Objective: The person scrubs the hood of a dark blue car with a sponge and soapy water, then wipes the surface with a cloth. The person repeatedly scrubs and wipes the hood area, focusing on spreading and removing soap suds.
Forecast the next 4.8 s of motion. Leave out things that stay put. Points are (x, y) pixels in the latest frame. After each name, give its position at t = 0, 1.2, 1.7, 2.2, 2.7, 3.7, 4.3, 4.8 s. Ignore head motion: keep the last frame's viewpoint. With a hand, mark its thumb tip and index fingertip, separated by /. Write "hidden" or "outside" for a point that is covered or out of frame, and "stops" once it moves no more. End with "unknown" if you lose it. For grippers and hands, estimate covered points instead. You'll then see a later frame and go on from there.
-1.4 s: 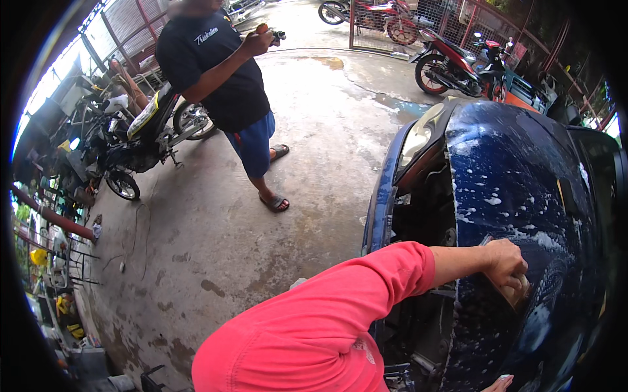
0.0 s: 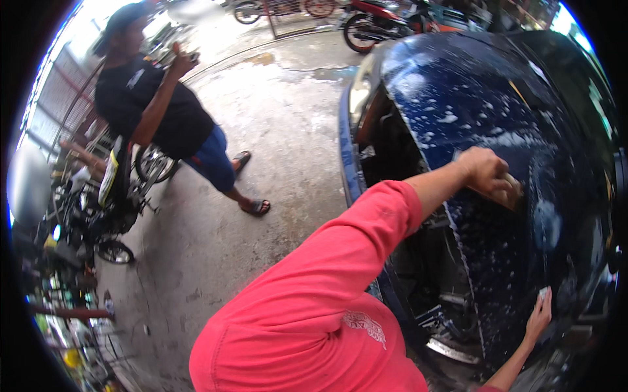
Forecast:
wooden sanding block with handle: (498, 186) (477, 197) (550, 160) (547, 184) (516, 214) (544, 186) (550, 172) (541, 144)
left hand: (506, 190)/(495, 177) (479, 199)/(464, 188) (550, 154)/(556, 154) (553, 183)/(558, 178) (529, 205)/(540, 195) (557, 178)/(561, 169) (562, 166)/(562, 156) (545, 142)/(551, 139)
right hand: (542, 296)/(550, 286) (534, 309)/(556, 301) (531, 310)/(555, 304) stops

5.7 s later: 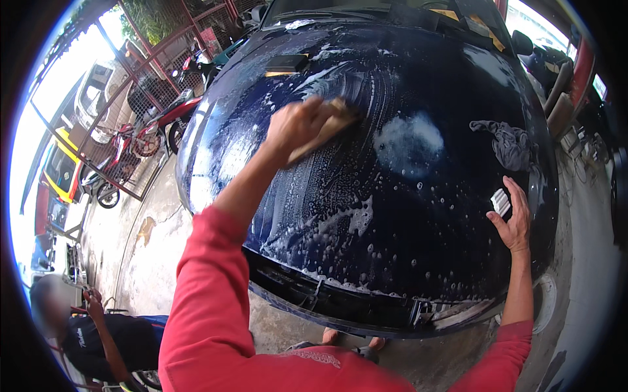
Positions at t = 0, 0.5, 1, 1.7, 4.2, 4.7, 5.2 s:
wooden sanding block with handle: (320, 131) (365, 79) (340, 119) (349, 95) (319, 146) (310, 208) (350, 129)
left hand: (330, 116)/(324, 112) (365, 73)/(351, 65) (346, 114)/(331, 105) (356, 89)/(342, 82) (315, 148)/(302, 139) (307, 201)/(285, 197) (360, 123)/(339, 114)
right hand: (487, 214)/(508, 176) (490, 214)/(513, 174) (488, 217)/(513, 170) (490, 215)/(515, 168) (514, 194)/(518, 164) (502, 206)/(515, 171) (501, 204)/(516, 171)

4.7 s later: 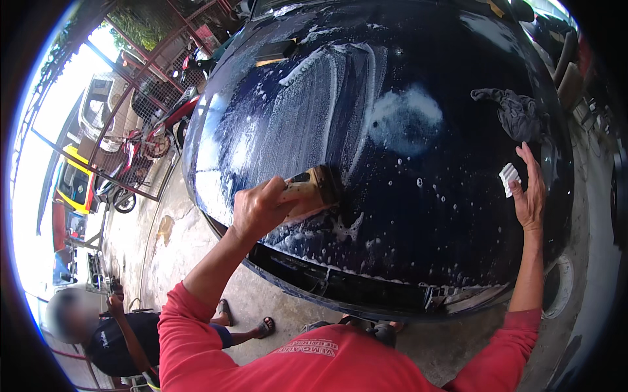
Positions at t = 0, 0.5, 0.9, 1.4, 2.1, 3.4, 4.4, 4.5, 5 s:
wooden sanding block with handle: (306, 194) (343, 108) (363, 70) (330, 202) (333, 214) (390, 185) (354, 165) (337, 203) (345, 124)
left hand: (303, 187)/(280, 185) (353, 102)/(330, 95) (369, 66)/(350, 57) (320, 187)/(322, 162) (318, 198)/(313, 168) (377, 198)/(385, 167) (215, 180)/(209, 166) stops
right hand: (512, 182)/(525, 143) (511, 180)/(526, 143) (516, 184)/(528, 140) (513, 184)/(521, 141) (519, 182)/(525, 141) (389, 198)/(405, 127) (365, 161)/(369, 127) (355, 203)/(356, 167) (351, 111)/(351, 82)

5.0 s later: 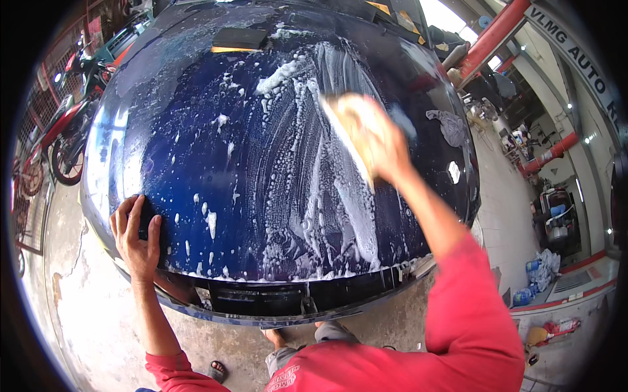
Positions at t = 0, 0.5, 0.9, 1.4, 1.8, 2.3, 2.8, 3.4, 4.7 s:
wooden sanding block with handle: (351, 135) (344, 70) (325, 129) (309, 209) (309, 64) (341, 78) (373, 198) (349, 219) (294, 222)
right hand: (363, 124)/(364, 96) (348, 60)/(354, 47) (336, 125)/(336, 95) (324, 211)/(322, 172) (311, 54)/(319, 40) (348, 69)/(353, 52) (391, 195)/(393, 166) (369, 221)/(372, 188) (313, 210)/(308, 176)

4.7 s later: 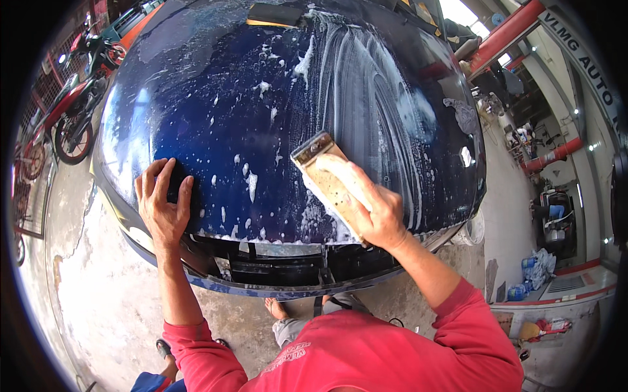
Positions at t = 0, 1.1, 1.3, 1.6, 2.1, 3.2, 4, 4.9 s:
wooden sanding block with handle: (334, 186) (346, 51) (358, 170) (342, 47) (394, 194) (462, 214) (467, 175) (446, 108)
gray cloth: (463, 115) (463, 115) (463, 115) (463, 115) (463, 115) (463, 115) (460, 125) (305, 113)
white ridged soap bar: (466, 157) (466, 157) (466, 157) (466, 157) (466, 157) (468, 153) (409, 75) (409, 75)
left hand: (184, 178)/(172, 160) (177, 185)/(167, 168) (180, 184)/(169, 165) (175, 188)/(165, 168) (173, 179)/(165, 163) (460, 176)/(467, 168) (452, 119)/(446, 107) (279, 139)/(257, 118)
right hand: (350, 176)/(352, 143) (353, 42)/(361, 26) (375, 167)/(379, 132) (349, 37)/(354, 20) (412, 196)/(418, 171) (463, 226)/(469, 214) (468, 171)/(474, 153) (454, 104)/(456, 92)

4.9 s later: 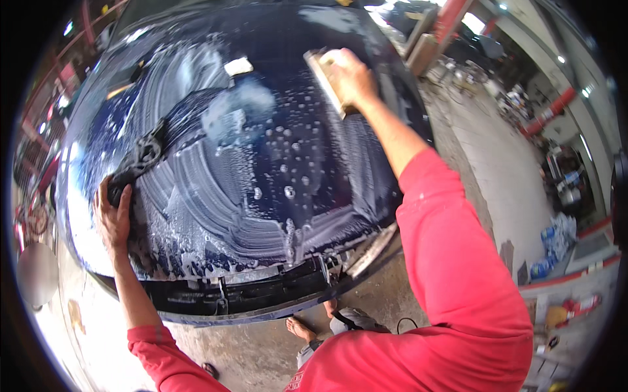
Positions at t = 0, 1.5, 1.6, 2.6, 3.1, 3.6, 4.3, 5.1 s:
wooden sanding block with handle: (329, 80) (320, 52) (327, 74) (365, 174) (342, 98) (325, 36) (295, 48) (314, 66)
left hand: (123, 192)/(108, 180) (127, 186)/(108, 180) (125, 188)/(106, 181) (130, 187)/(109, 178) (135, 180)/(115, 173) (127, 185)/(104, 179) (117, 195)/(103, 184) (115, 196)/(102, 184)
right hand: (335, 70)/(339, 55) (300, 50)/(296, 45) (326, 65)/(322, 60) (378, 169)/(375, 143) (335, 69)/(328, 62) (299, 31)/(291, 24) (294, 29)/(294, 21) (314, 49)/(320, 37)

